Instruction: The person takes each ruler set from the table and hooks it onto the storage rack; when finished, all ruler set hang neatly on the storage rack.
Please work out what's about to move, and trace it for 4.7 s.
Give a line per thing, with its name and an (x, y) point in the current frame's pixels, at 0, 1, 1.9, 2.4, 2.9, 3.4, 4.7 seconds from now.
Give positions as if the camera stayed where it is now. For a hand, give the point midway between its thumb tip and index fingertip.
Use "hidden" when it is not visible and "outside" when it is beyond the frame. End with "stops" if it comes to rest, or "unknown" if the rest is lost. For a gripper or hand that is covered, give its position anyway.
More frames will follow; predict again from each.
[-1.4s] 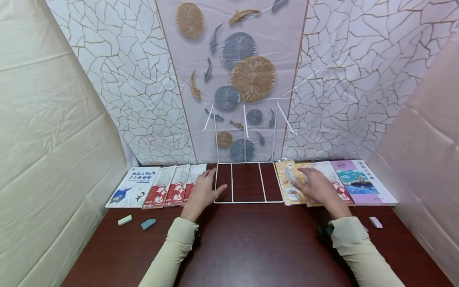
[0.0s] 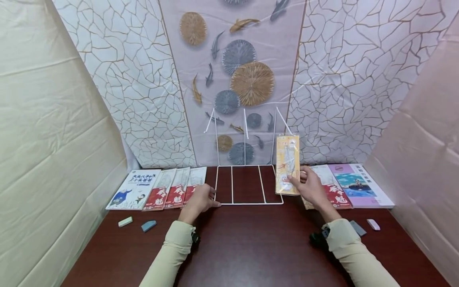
yellow ruler set package: (288, 164) (291, 172) (284, 162) (283, 155) (286, 154) (280, 156) (280, 156)
yellow ruler set package: (308, 187) (308, 187) (308, 187) (308, 187) (308, 187) (309, 190) (310, 173)
right hand: (295, 173) (291, 179) (290, 168) (289, 160) (299, 166) (311, 180) (321, 161)

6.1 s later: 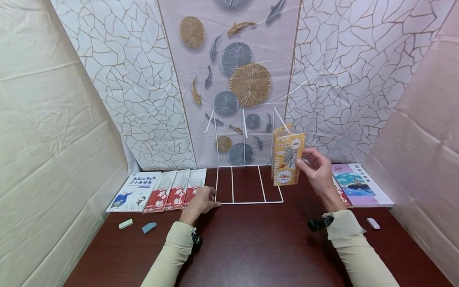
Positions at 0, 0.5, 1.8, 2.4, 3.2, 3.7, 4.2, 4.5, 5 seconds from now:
red and white ruler set package: (341, 194) (341, 194) (341, 194) (324, 182) (322, 187) (320, 175) (327, 149) (318, 146) (265, 170)
right hand: (300, 156) (300, 158) (307, 153) (320, 179) (321, 178) (323, 164) (329, 143) (321, 141) (271, 166)

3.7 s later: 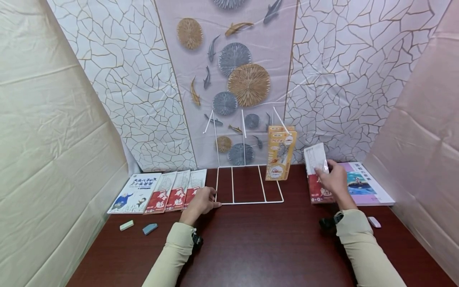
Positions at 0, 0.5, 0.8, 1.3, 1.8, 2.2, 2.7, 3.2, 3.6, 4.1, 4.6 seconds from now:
red and white ruler set package: (318, 174) (324, 147) (315, 144) (263, 170) (253, 175) (254, 175) (244, 155) (251, 164) (246, 158) stops
left hand: (223, 197) (223, 198) (223, 198) (223, 197) (223, 197) (223, 198) (224, 198) (223, 197) (220, 193) (209, 193) (211, 190)
right hand: (322, 163) (328, 142) (320, 140) (270, 165) (259, 171) (260, 170) (268, 160) (267, 179) (279, 187) (284, 191) (284, 195)

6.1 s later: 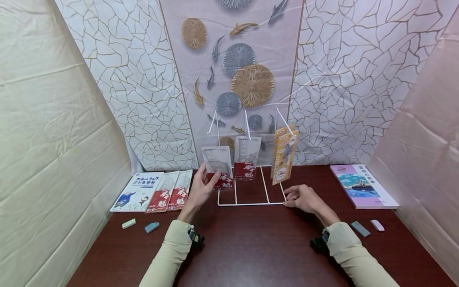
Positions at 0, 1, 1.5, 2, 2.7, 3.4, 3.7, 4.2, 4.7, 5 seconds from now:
red and white ruler set package: (218, 167) (251, 172) (251, 168) stops
red and white ruler set package: (180, 191) (180, 191) (180, 191) (180, 191) (180, 191) (184, 185) (189, 188) (194, 190) (195, 192) (194, 186)
left hand: (223, 165) (254, 168) (254, 165) (254, 163) (239, 169) (200, 190) (200, 190) (202, 192) (198, 191) (196, 186)

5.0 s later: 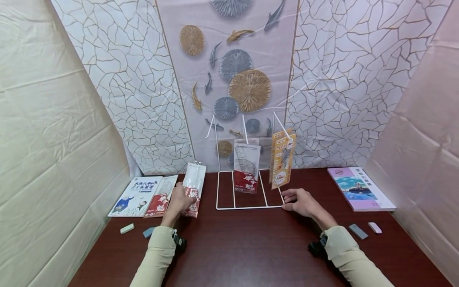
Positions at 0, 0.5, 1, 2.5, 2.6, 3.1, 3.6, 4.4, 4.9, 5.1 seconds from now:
red and white ruler set package: (192, 190) (196, 177) (205, 169) (208, 167) (208, 165) (210, 159) stops
red and white ruler set package: (161, 196) (161, 196) (161, 196) (161, 196) (161, 196) (161, 196) (164, 191) (178, 200) (178, 192) (179, 184)
left hand: (194, 190) (198, 177) (207, 172) (210, 169) (211, 168) (211, 168) (180, 190) (180, 195) (181, 185) (183, 179)

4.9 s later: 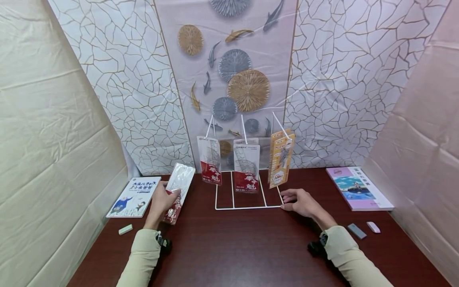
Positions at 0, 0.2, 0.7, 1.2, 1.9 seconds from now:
red and white ruler set package: (177, 192) (177, 184) (199, 176) (206, 170) (210, 166)
left hand: (180, 185) (181, 179) (205, 170) (211, 165) (214, 162)

